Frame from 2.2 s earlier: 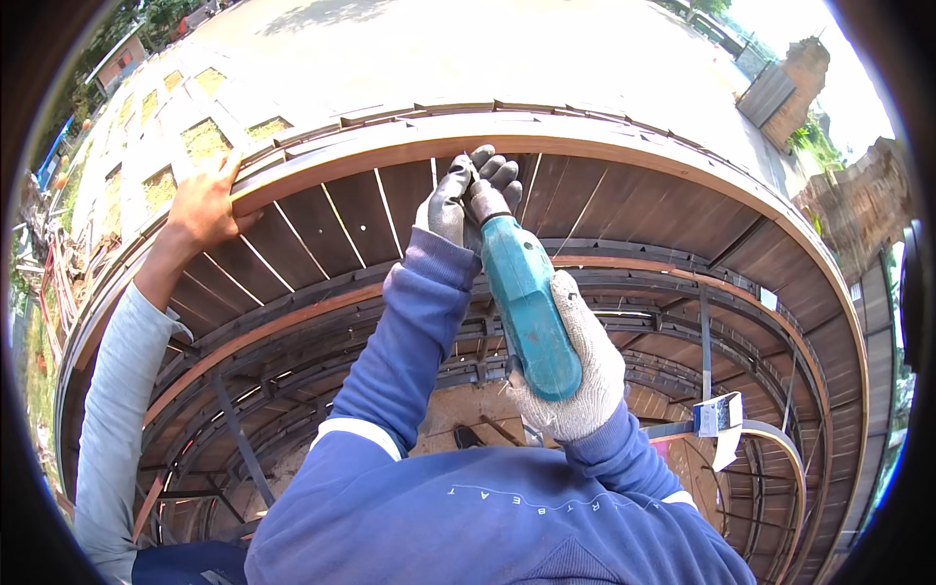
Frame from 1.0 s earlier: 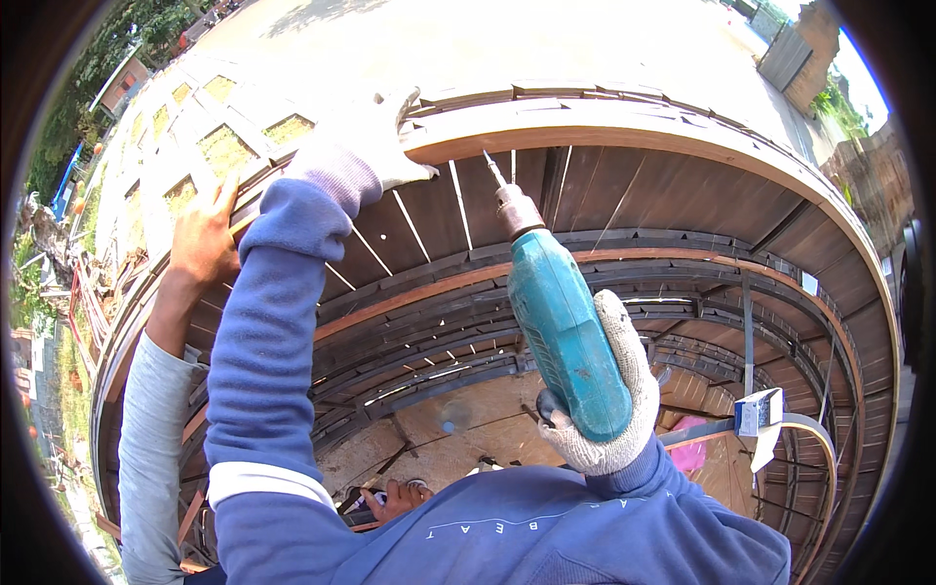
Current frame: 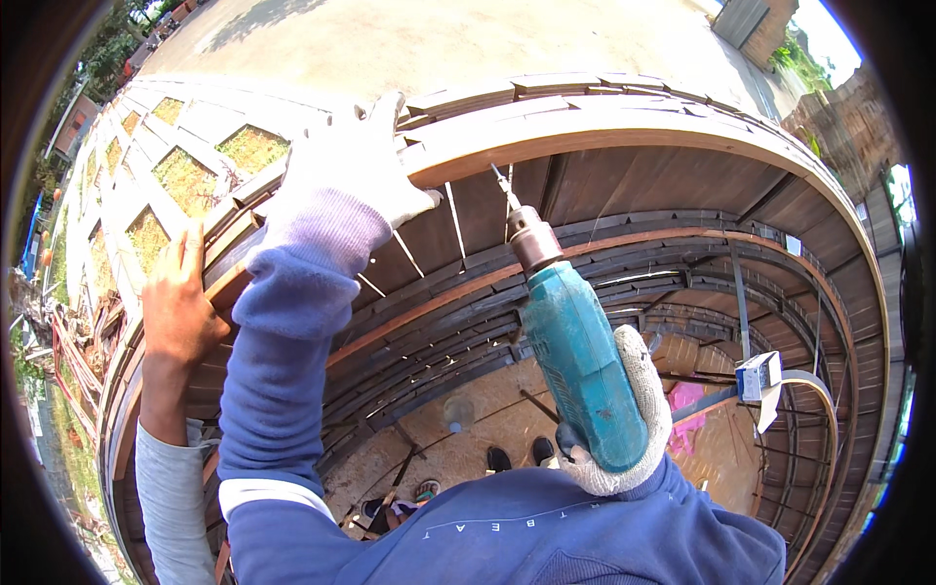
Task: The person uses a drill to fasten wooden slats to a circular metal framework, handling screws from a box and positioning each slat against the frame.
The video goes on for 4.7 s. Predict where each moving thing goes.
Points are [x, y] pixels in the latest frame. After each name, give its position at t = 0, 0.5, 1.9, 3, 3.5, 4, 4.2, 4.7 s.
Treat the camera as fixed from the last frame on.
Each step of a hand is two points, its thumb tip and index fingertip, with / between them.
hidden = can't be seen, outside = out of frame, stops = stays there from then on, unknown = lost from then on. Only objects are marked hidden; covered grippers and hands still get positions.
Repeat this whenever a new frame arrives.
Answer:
teal electric drill: [575, 348] [571, 343] [570, 344] [555, 332] [639, 459] [729, 483] [742, 455] [654, 427]
left hand: [410, 193]/[389, 93] [412, 199]/[387, 98] [406, 208]/[389, 93] [423, 187]/[387, 92] [409, 118]/[367, 85] [568, 203]/[577, 125] [550, 290]/[534, 245] [631, 409]/[629, 386]
right hand: [561, 456]/[619, 337] [558, 434]/[613, 325] [560, 443]/[603, 334] [553, 412]/[599, 311] [636, 520]/[660, 432] [715, 534]/[739, 474] [733, 506]/[752, 445] [673, 479]/[679, 416]

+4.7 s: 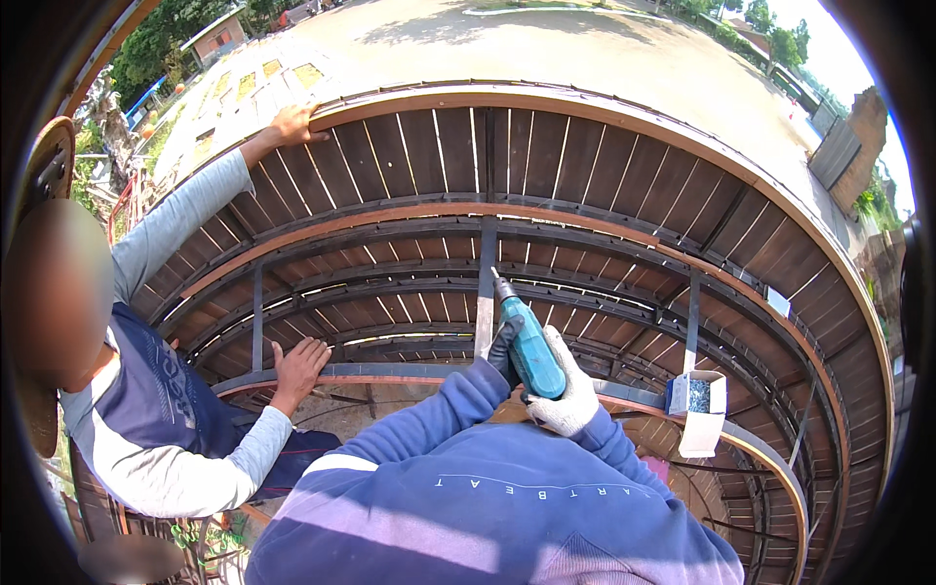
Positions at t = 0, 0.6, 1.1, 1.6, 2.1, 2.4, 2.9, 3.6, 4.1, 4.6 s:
teal electric drill: [529, 345] [446, 361] [446, 361] [458, 350] [458, 348] [457, 342] [456, 356] [433, 493] [426, 502] [424, 493]
left hand: [513, 319]/[527, 317] [442, 321]/[451, 327] [437, 324]/[443, 329] [446, 325]/[449, 331] [444, 319]/[451, 323] [441, 320]/[442, 325] [439, 332]/[442, 330] [436, 498]/[443, 448] [431, 507]/[434, 461] [424, 500]/[437, 453]
right hand: [530, 401]/[551, 330] [604, 434]/[595, 423] [698, 398]/[698, 388] [696, 390]/[694, 386] [702, 382]/[704, 379] [721, 369]/[722, 363] [675, 388]/[684, 343] [509, 409]/[477, 390] [456, 418]/[424, 402] [454, 420]/[416, 393]

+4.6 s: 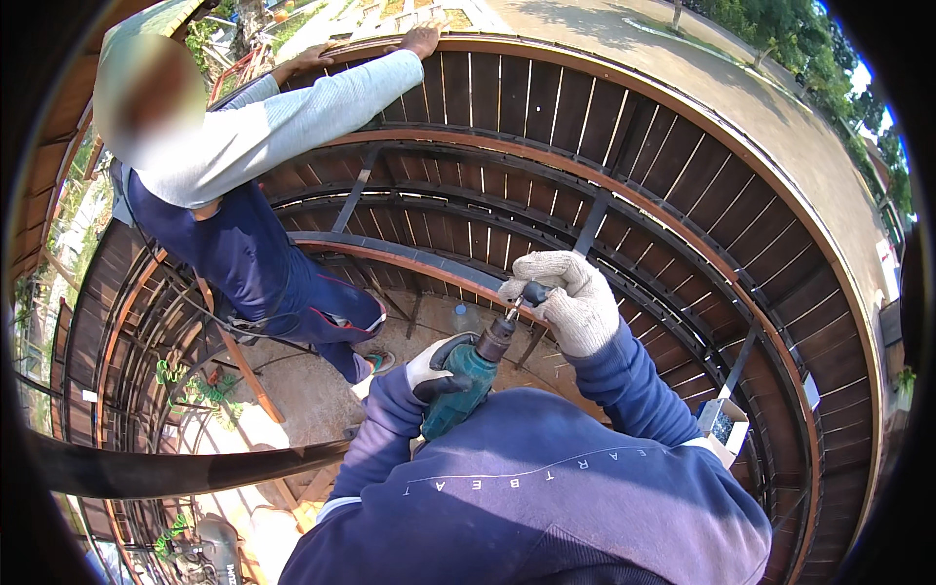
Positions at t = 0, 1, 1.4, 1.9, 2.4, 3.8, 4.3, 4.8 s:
teal electric drill: [462, 385] [435, 337] [472, 303] [471, 290] [449, 286] [448, 240] [518, 204] [475, 137]
small metal screw: [519, 300] hidden hidden [546, 212] [521, 204] [453, 131] [485, 109] [467, 62]
left hand: [463, 387]/[491, 354] [430, 327]/[473, 320] [472, 290]/[509, 291] [473, 278]/[507, 284] [448, 271]/[486, 281] [424, 201]/[481, 217] [487, 159]/[531, 175] [463, 93]/[498, 106]
right hand: [543, 307]/[523, 265] [501, 288]/[487, 240] [552, 248]/[538, 220] [565, 221]/[546, 199] [547, 210]/[519, 182] [501, 291]/[499, 244] [513, 232]/[525, 218] [465, 182]/[508, 128]

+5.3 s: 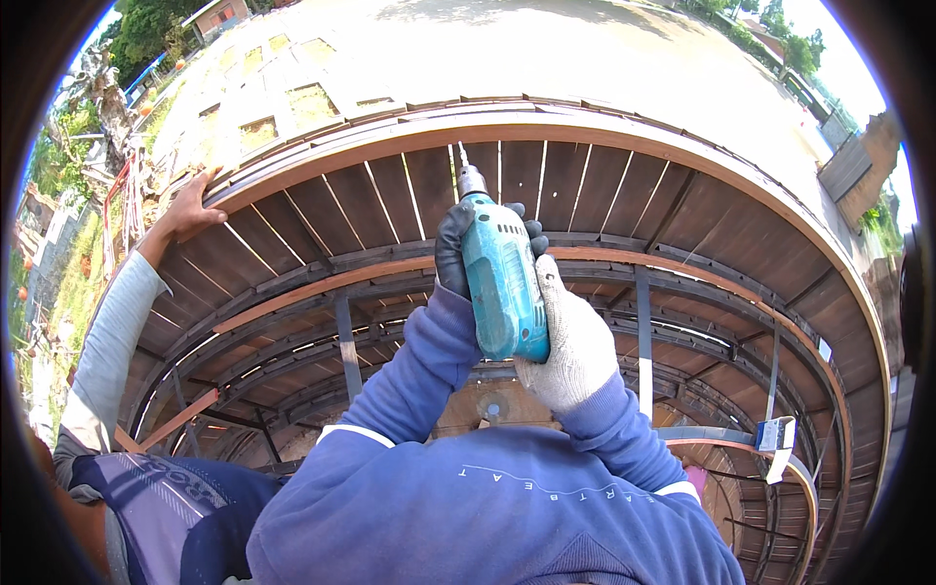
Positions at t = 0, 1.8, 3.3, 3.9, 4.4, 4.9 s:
teal electric drill: [500, 278] [509, 263] [513, 254] stops
small metal screw: [461, 148] [474, 132] stops
left hand: [455, 207]/[520, 209] [468, 193]/[530, 194] [483, 197]/[537, 197] [477, 185]/[534, 191] [474, 184]/[536, 191] [469, 185]/[535, 186]
right hand: [524, 344]/[549, 257] [505, 347]/[558, 245] unknown

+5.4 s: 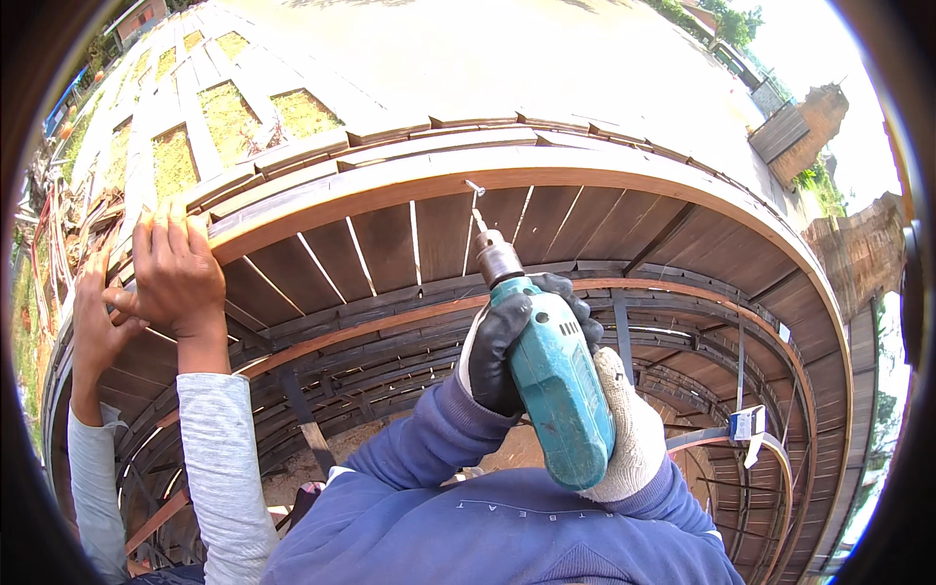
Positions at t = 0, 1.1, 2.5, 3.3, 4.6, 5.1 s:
teal electric drill: [559, 380] [570, 376] [556, 381] [544, 369] [540, 369] [538, 380]
left hand: [508, 299]/[565, 287] [527, 297]/[573, 282] [515, 304]/[571, 287] [507, 304]/[563, 283] [503, 250]/[541, 268] [499, 266]/[543, 293]
right hand: [600, 397]/[586, 358] [622, 353]/[587, 353] [559, 441]/[571, 371] [551, 424]/[556, 360] [569, 372]/[552, 358] [549, 450]/[553, 394]

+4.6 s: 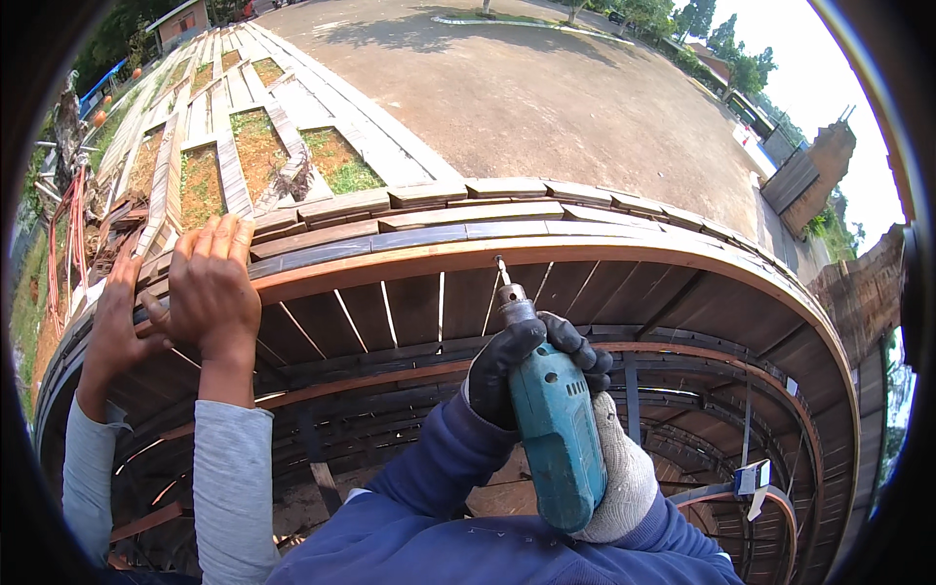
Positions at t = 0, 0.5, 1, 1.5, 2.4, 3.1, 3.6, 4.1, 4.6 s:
teal electric drill: [556, 427] [553, 437] [591, 492] [658, 533] [555, 526] [568, 520] [569, 522] outside outside
left hand: [530, 319]/[564, 337] [527, 334]/[564, 360] [559, 388]/[591, 416] [650, 493]/[649, 496] [552, 493]/[547, 496] [565, 489]/[559, 486] [570, 490]/[561, 487] [643, 569]/[632, 564] [632, 579]/[613, 576]
right hand: [582, 431]/[566, 416] [557, 501]/[564, 449] [586, 546]/[637, 465] [654, 577]/[675, 508] [755, 477]/[752, 473] [747, 466]/[745, 461] [772, 457]/[772, 451] [720, 545]/[719, 543] [667, 558]/[655, 562]

